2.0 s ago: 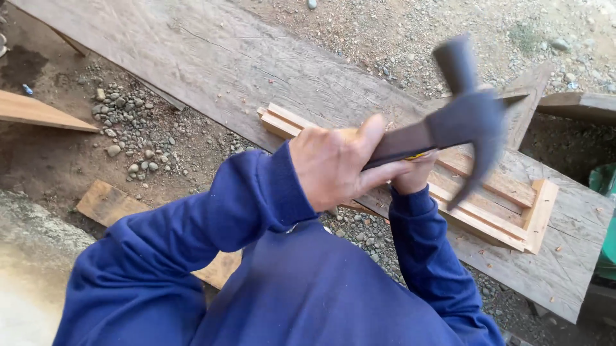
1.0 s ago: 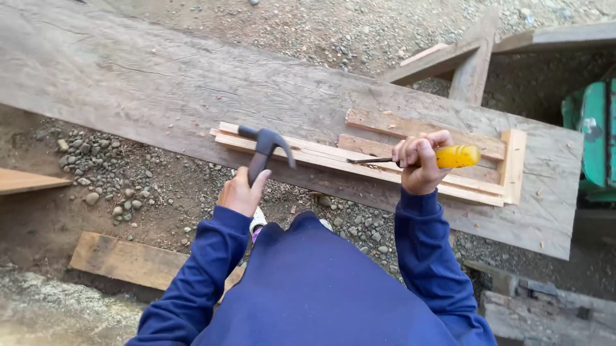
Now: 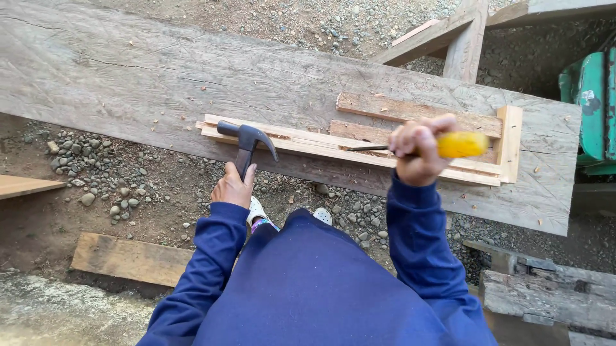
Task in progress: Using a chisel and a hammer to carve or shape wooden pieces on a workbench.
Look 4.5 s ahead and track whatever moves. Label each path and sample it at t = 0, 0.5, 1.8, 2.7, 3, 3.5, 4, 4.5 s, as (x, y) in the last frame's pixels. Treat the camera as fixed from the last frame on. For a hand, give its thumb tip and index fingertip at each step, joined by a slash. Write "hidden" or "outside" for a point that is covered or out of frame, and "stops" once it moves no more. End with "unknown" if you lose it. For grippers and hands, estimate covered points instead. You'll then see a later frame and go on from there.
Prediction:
claw hammer with dark handle: (244, 157) (245, 155) (218, 149) (200, 147) (213, 146) (220, 149) (224, 151) (210, 146)
yellow-handled chisel: (428, 145) (340, 122) (277, 127) (276, 127) (276, 130) (277, 132) stops
left hand: (253, 166)/(235, 176) (254, 166)/(234, 174) (224, 160)/(225, 159) (216, 149)/(221, 160) (221, 151)/(227, 159) (228, 155)/(230, 166) (228, 159)/(229, 170) (222, 154)/(226, 163)
right hand: (422, 127)/(430, 130) (313, 112)/(327, 117) (253, 133)/(260, 118) (259, 131)/(265, 117) (262, 133)/(266, 121) (261, 133)/(266, 122) (265, 132)/(269, 122) (267, 136)/(271, 126)

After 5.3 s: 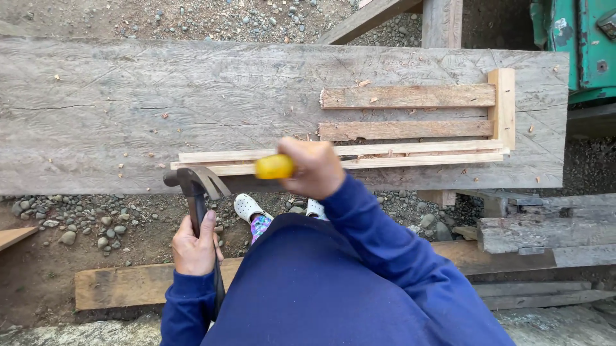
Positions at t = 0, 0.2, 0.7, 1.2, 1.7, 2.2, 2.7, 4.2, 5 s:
claw hammer with dark handle: (197, 207) (200, 207) (211, 213) (198, 217) (184, 205) (189, 200) (134, 245) (206, 223) (214, 228)
yellow-handled chisel: (294, 164) (454, 141) (449, 155) (366, 160) (301, 183) (301, 167) (265, 171) (271, 171) (264, 175)
left hand: (211, 213)/(212, 224) (214, 213)/(215, 227) (225, 219)/(223, 233) (212, 225)/(213, 236) (199, 214)/(202, 221) (202, 210)/(204, 218) (175, 262)/(175, 250) (223, 240)/(217, 242) (225, 247)/(217, 244)
right hand: (282, 171)/(283, 156) (446, 122)/(452, 130) (446, 137)/(457, 136) (336, 150)/(346, 150) (275, 195)/(283, 183) (270, 151)/(296, 153) (252, 184)/(251, 163) (251, 183)/(257, 166) (236, 182)/(242, 170)

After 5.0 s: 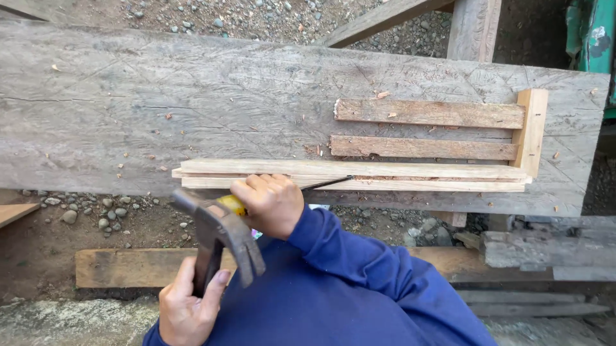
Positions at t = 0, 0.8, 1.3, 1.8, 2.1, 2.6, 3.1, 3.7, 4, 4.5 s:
claw hammer with dark handle: (211, 250) (183, 254) (141, 263) (197, 238) (188, 244) (138, 266) (205, 229) (188, 239) (189, 233) (207, 217)
yellow-handled chisel: (265, 196) (258, 195) (260, 192) (261, 191) (256, 188) (256, 188) (269, 184) (266, 174) (287, 180) (508, 204)
left hand: (222, 271)/(213, 266) (202, 270)/(198, 264) (165, 273)/(162, 266) (207, 262)/(208, 258) (201, 258)/(204, 257) (157, 278)/(160, 269) (219, 254)/(216, 258) (199, 255)/(205, 255) (206, 247)/(204, 258) (223, 230)/(204, 241)
right hand: (235, 202)/(241, 192) (243, 208)/(243, 191) (245, 205)/(245, 184) (241, 200)/(243, 183) (241, 202)/(241, 183) (238, 201)/(236, 181) (245, 196)/(247, 180) (248, 183)/(249, 167) (266, 185)/(274, 173) (519, 186)/(520, 193)

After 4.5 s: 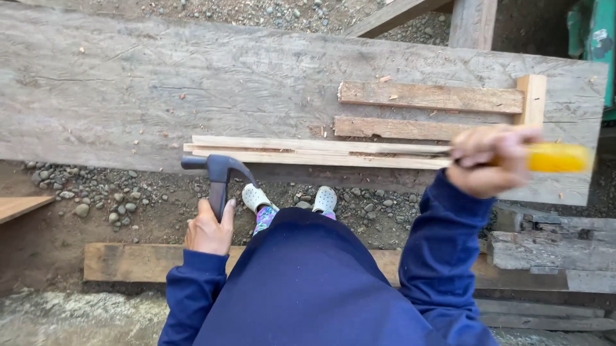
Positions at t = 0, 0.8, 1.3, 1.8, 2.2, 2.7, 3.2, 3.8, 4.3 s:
claw hammer with dark handle: (218, 190) (218, 193) (218, 191) (210, 175) (207, 199) (209, 191) (204, 191) (161, 212) (197, 184)
yellow-handled chisel: (501, 156) (419, 144) (412, 137) (275, 189) (250, 178) (271, 147) (281, 104) (272, 138) (277, 140)
left hand: (232, 202)/(214, 214) (232, 201)/(214, 214) (233, 201)/(214, 212) (223, 202)/(204, 200) (224, 200)/(203, 208) (223, 201)/(205, 213) (220, 202)/(201, 215) (167, 223)/(175, 224) (207, 223)/(196, 221)
right hand: (508, 135)/(511, 144) (392, 128)/(408, 129) (382, 123)/(398, 125) (256, 199)/(261, 180) (232, 183)/(234, 169) (242, 150)/(258, 132) (256, 99)/(274, 78) (250, 141)/(263, 119) (245, 152)/(261, 130)

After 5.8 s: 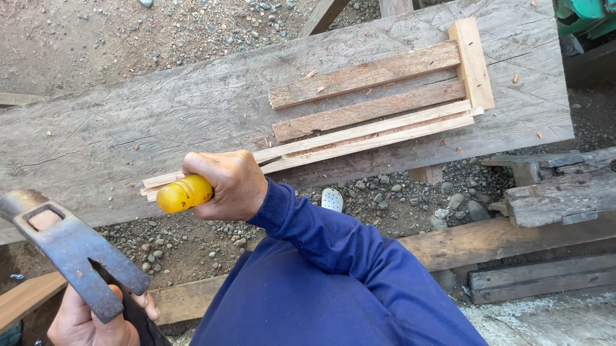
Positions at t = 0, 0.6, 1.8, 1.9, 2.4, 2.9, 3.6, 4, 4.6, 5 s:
claw hammer with dark handle: (87, 274) (76, 270) (140, 223) (108, 244) (92, 230) (113, 210) (183, 183) (183, 186) (206, 180) (207, 179)
yellow-handled chisel: (207, 185) (185, 151) (248, 143) (245, 144) (244, 142) (252, 128) (258, 137) (249, 136) (231, 150) (204, 182)
left hand: (106, 292)/(117, 272) (101, 292)/(109, 277) (169, 268)/(136, 248) (143, 292)/(112, 262) (132, 274)/(103, 256) (143, 254)/(119, 223) (201, 212)/(177, 201) (197, 201)/(192, 206) (218, 190)/(211, 201) (220, 189)/(210, 198)
right hand: (192, 200)/(192, 177) (165, 154)/(171, 137) (224, 162)/(218, 147) (218, 165)/(215, 147) (221, 158)/(221, 149) (226, 138)/(232, 129) (231, 142)/(232, 133) (217, 139)/(233, 133) (206, 162)/(222, 154) (194, 206)/(200, 189)

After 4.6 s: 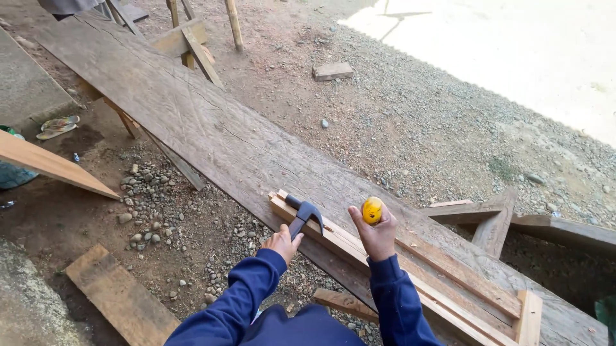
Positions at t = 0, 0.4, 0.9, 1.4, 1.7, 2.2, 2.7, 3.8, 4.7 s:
yellow-handled chisel: (372, 214) (340, 216) (396, 206) (482, 254) (452, 239) (433, 225) (428, 220) (415, 213) (412, 211)
right hand: (352, 208)/(363, 213) (321, 222)/(330, 218) (379, 195)/(382, 200) (486, 233)/(480, 242) (447, 221)/(448, 228) (417, 207)/(423, 215) (410, 203)/(416, 210) (397, 196)/(401, 206) (392, 195)/(396, 204)

